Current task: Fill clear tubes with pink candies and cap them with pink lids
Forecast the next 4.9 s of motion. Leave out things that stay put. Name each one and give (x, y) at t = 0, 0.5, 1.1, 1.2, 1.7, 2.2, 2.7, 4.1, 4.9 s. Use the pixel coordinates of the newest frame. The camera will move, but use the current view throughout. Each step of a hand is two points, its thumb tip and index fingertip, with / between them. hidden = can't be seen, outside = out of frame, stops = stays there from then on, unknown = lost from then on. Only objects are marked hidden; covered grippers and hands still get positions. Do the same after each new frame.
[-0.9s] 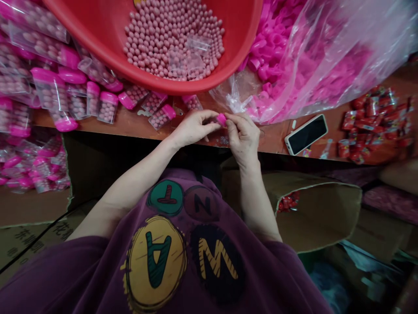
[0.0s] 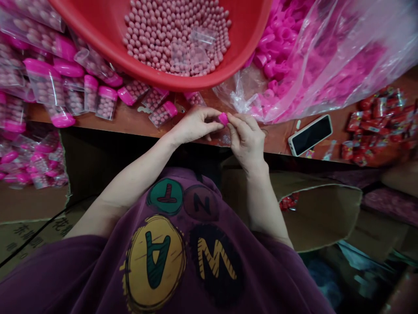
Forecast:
clear tube of pink candies: (215, 121) (216, 122) (216, 121) (216, 125) (218, 131) (218, 130) (221, 119) (177, 110) hidden
pink lid: (223, 119) (224, 119) (223, 119) (224, 125) (225, 130) (226, 129) (228, 118) (183, 110) hidden
left hand: (225, 126)/(228, 125) (226, 127)/(228, 123) (224, 128)/(228, 124) (224, 130)/(230, 124) (225, 135)/(226, 136) (227, 134)/(224, 137) (231, 122)/(229, 123) (175, 112)/(180, 96) unknown
right hand: (229, 126)/(223, 114) (228, 128)/(222, 115) (228, 128)/(220, 118) (235, 126)/(228, 112) (229, 105)/(216, 99) (233, 108)/(225, 90) (213, 134)/(230, 106) unknown

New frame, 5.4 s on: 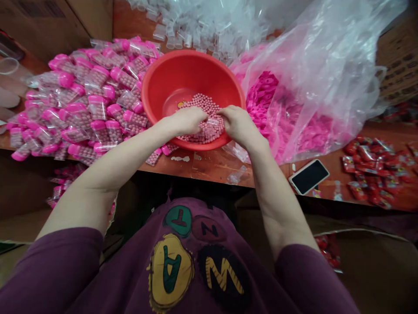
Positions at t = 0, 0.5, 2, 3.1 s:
clear plastic tube: (215, 121) (210, 124) (207, 119) (198, 107)
left hand: (196, 125)/(203, 120) (185, 136)/(186, 129) (163, 110)/(157, 86) (194, 114)/(198, 100)
right hand: (223, 118)/(215, 116) (210, 132)/(204, 121) (202, 128)/(199, 114) (192, 118)/(196, 97)

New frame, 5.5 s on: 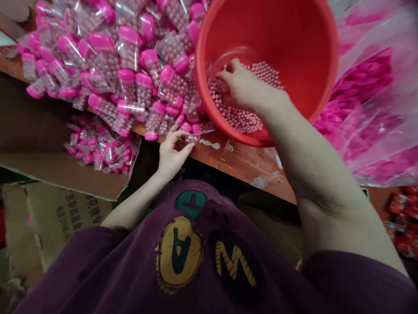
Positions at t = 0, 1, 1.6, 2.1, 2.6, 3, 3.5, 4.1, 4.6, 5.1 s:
clear plastic tube: (221, 85) hidden (227, 112) (247, 89) (248, 85) (255, 85) (255, 99) (247, 94) (208, 78) (188, 95)
clear plastic tube: (210, 72) (210, 72) (210, 72) (210, 72) (210, 72) hidden hidden hidden hidden (235, 68)
left hand: (194, 140)/(189, 133) (201, 100)/(192, 83) (218, 79)/(212, 73) (218, 79)/(211, 71) (224, 76)/(223, 55) (251, 78)/(264, 68) (245, 108)/(267, 94) (240, 101)/(255, 75) (215, 70)/(213, 58) (193, 84)/(186, 83)

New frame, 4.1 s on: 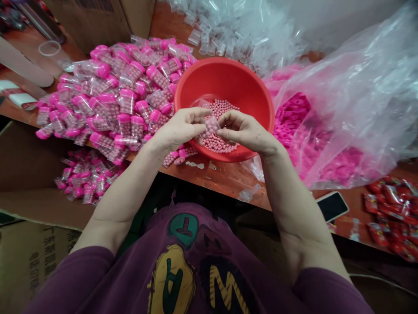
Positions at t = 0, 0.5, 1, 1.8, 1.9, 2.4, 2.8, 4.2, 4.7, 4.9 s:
clear plastic tube: (210, 126) (181, 117) (170, 128) (172, 166) (171, 166) hidden hidden hidden hidden hidden
clear plastic tube: hidden hidden (205, 108) (213, 126) (213, 133) (218, 127) (223, 110) (217, 123) (211, 136) (213, 139)
left hand: (207, 130)/(214, 113) (185, 113)/(184, 106) (172, 121)/(167, 121) (172, 170)/(168, 164) (173, 171)/(169, 164) (169, 145)/(168, 137) (221, 124)/(227, 110) (213, 119)/(217, 115) (211, 137)/(213, 124) (210, 141)/(211, 127)
right hand: (215, 134)/(218, 127) (222, 112)/(215, 112) (205, 111)/(202, 110) (216, 132)/(214, 124) (215, 138)/(212, 133) (215, 134)/(217, 124) (218, 120)/(219, 100) (213, 128)/(218, 110) (228, 127)/(228, 121) (218, 137)/(220, 123)

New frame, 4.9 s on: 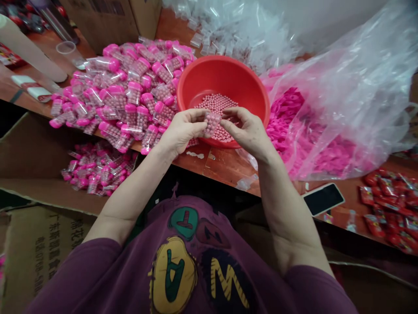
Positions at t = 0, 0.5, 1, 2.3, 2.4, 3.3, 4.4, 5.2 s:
clear plastic tube: (213, 125) (213, 160) (234, 164) (234, 167) (234, 167) (232, 171) (225, 169) (221, 167)
pink lid: hidden hidden (267, 140) (262, 150) (263, 150) (241, 166) (233, 168) (227, 166)
pink lid: hidden hidden hidden (256, 152) (256, 153) (244, 173) (243, 178) hidden
left hand: (210, 124)/(211, 113) (215, 163)/(214, 158) (240, 169)/(235, 163) (239, 171)/(234, 165) (238, 171)/(234, 166) (231, 174)/(235, 170) (225, 172)/(229, 167) (223, 172)/(229, 169)
right hand: (217, 122)/(220, 112) (217, 165)/(214, 156) (267, 141)/(263, 138) (257, 156)/(255, 157) (255, 158)/(253, 159) (247, 171)/(246, 167) (235, 170)/(234, 169) (232, 170)/(228, 165)

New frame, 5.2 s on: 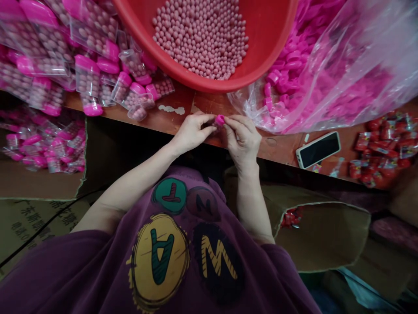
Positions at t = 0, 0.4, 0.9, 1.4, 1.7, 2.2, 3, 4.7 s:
clear plastic tube: (137, 113) (137, 113) (137, 113) (137, 113) (137, 113) (137, 113) (137, 113) (160, 106)
clear plastic tube: (212, 123) (212, 124) (212, 129) (219, 134) (219, 137) (216, 134) (210, 128) hidden
pink lid: (219, 120) (220, 122) (221, 128) (227, 133) (226, 136) (223, 133) (218, 127) hidden
left hand: (214, 128)/(222, 124) (215, 129)/(222, 123) (217, 132)/(223, 129) (223, 137)/(228, 134) (226, 137)/(229, 137) (226, 133)/(224, 135) (218, 132)/(220, 129) outside
right hand: (226, 125)/(220, 119) (225, 124)/(220, 120) (232, 130)/(223, 120) (262, 115)/(247, 103) (244, 119)/(220, 113) (228, 116)/(217, 103) (243, 98)/(212, 91) (157, 108)/(150, 84)

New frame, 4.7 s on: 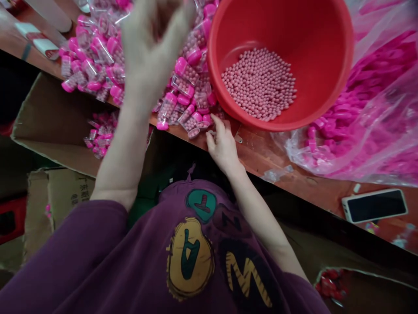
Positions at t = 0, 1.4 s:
clear plastic tube: (210, 133) (257, 152)
left hand: (194, 55)/(188, 49) (258, 156)/(259, 151)
right hand: (208, 134)/(207, 117) (302, 145)/(307, 137)

